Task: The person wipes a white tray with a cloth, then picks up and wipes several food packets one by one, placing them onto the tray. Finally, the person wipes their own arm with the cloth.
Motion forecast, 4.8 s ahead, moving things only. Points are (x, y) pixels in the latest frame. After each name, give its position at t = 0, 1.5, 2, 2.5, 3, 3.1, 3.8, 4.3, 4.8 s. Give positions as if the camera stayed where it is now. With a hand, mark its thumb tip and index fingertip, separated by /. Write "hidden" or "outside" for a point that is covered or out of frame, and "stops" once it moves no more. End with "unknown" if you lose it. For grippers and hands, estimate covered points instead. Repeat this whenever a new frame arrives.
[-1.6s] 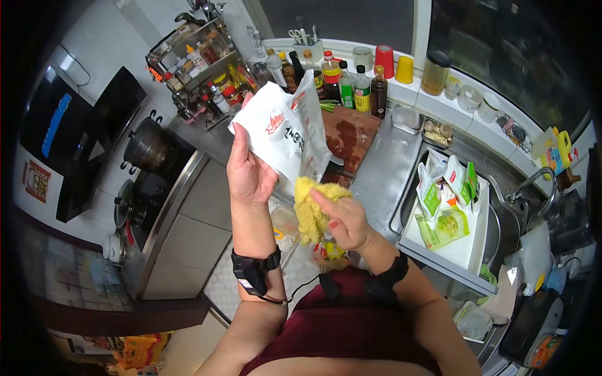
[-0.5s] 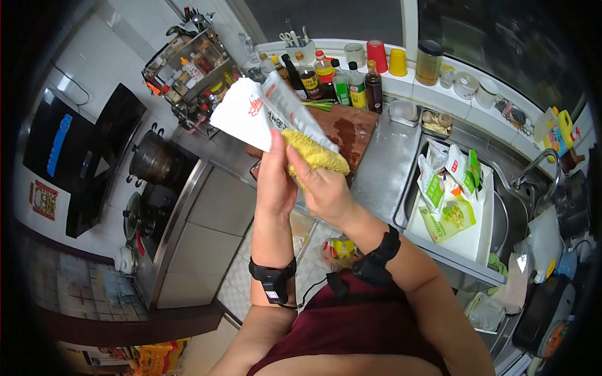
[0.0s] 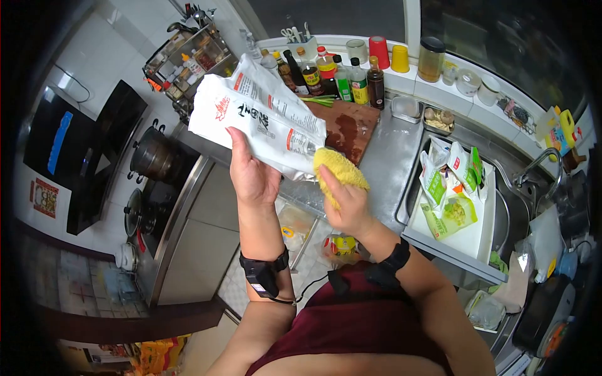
white flour bag with orange print: (259, 118) (264, 115) (260, 124) (292, 144) (292, 137) (281, 134) (274, 95) (280, 120) (285, 115)
yellow cloth: (339, 171) (319, 157) (336, 168) (336, 90) (361, 104) (372, 103) (310, 124) (350, 164) (358, 153)
left hand: (228, 127)/(254, 103) (236, 145)/(266, 120) (211, 156)/(238, 123) (224, 153)/(255, 124) (231, 148)/(256, 120) (228, 149)/(251, 120) (240, 134)/(265, 108) (218, 140)/(241, 110) (258, 142)/(281, 122)
right hand: (328, 197)/(319, 169) (303, 211)/(293, 161) (319, 197)/(322, 161) (330, 98)/(338, 65) (355, 89)/(355, 89) (379, 90)/(380, 81) (276, 174)/(273, 119) (346, 118)/(331, 114) (361, 109)/(349, 113)

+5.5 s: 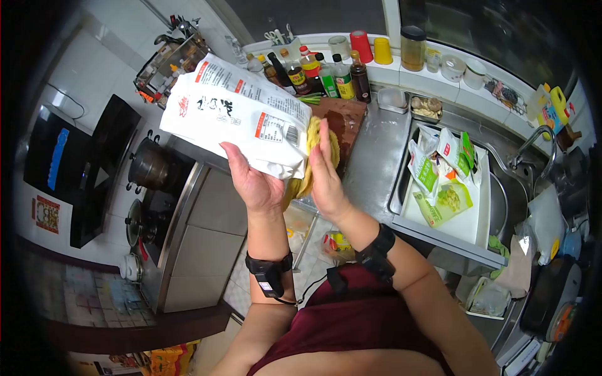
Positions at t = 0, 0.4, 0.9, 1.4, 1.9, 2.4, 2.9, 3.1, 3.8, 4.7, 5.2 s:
white flour bag with orange print: (240, 115) (228, 119) (260, 108) (270, 115) (251, 110) (251, 110) (258, 121) (265, 122) (288, 100) (277, 127) (302, 120)
yellow cloth: (315, 155) (294, 202) (301, 123) (323, 190) (305, 139) (317, 130) (332, 135) (328, 108) (263, 143) (306, 197) (358, 192)
left hand: (221, 144)/(238, 114) (214, 145)/(229, 115) (215, 166)/(257, 110) (233, 150)/(251, 133) (232, 142)/(259, 123) (222, 149)/(248, 122) (222, 150)/(237, 125) (236, 153)/(250, 128) (266, 176)/(271, 138) (214, 150)/(228, 114) (222, 143)/(242, 113)
right hand: (319, 147)/(323, 121) (312, 172)/(296, 153) (286, 166)/(282, 141) (315, 129)/(306, 127) (284, 175)/(275, 134) (295, 143)/(305, 98) (328, 123)/(325, 101) (317, 127)/(315, 97) (255, 189)/(240, 141) (298, 220)/(279, 209) (372, 156)/(364, 142)

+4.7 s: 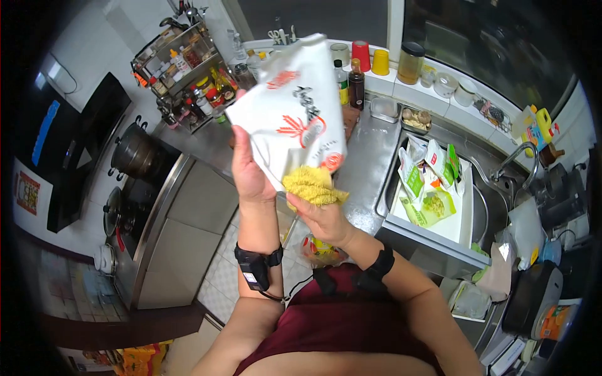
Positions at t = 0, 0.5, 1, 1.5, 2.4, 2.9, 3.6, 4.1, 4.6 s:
white flour bag with orange print: (293, 115) (311, 113) (410, 135) (444, 174) (427, 151) (430, 154) (433, 168) stops
yellow cloth: (313, 186) (360, 187) (446, 201) (476, 211) (458, 201) (481, 224) (495, 211) (412, 188) (353, 180)
light green food packet: (429, 207) (429, 207) (429, 207) (429, 207) (433, 206) (458, 215) (471, 191) (379, 157) (321, 185)
left hand: (235, 124)/(251, 93) (241, 120)/(267, 94) (393, 118)/(396, 115) (441, 172)/(438, 173) (430, 155)/(426, 161) (435, 159)/(431, 165) (425, 173)/(412, 174) (349, 150)/(357, 152) (310, 185)/(315, 183)
right hand: (302, 209)/(287, 195) (376, 153)/(367, 140) (458, 163)/(449, 163) (475, 182)/(474, 189) (447, 208)/(452, 207) (473, 211)/(475, 210) (491, 198)/(489, 200) (410, 163)/(412, 167) (352, 168)/(354, 167)

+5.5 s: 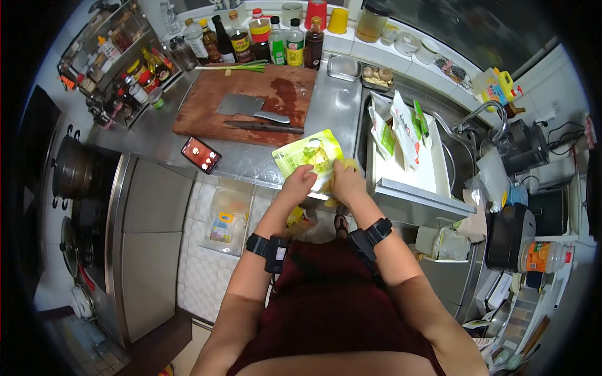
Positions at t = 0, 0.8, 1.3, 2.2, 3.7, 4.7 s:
yellow cloth: (346, 172) (338, 179) (313, 129) (332, 74) (313, 166) (363, 204)
light green food packet: (309, 158) (289, 164) (260, 163) (253, 164) stops
left hand: (316, 177)/(314, 170) (270, 177)/(267, 168) (233, 154)/(220, 139) (321, 113)/(323, 106) (291, 168)/(295, 156) (427, 272)/(437, 264)
right hand: (333, 181)/(336, 164) (329, 181)/(334, 171) (327, 123)/(330, 114) (329, 97)/(328, 88) (283, 197)/(287, 182) (361, 156)/(357, 142)

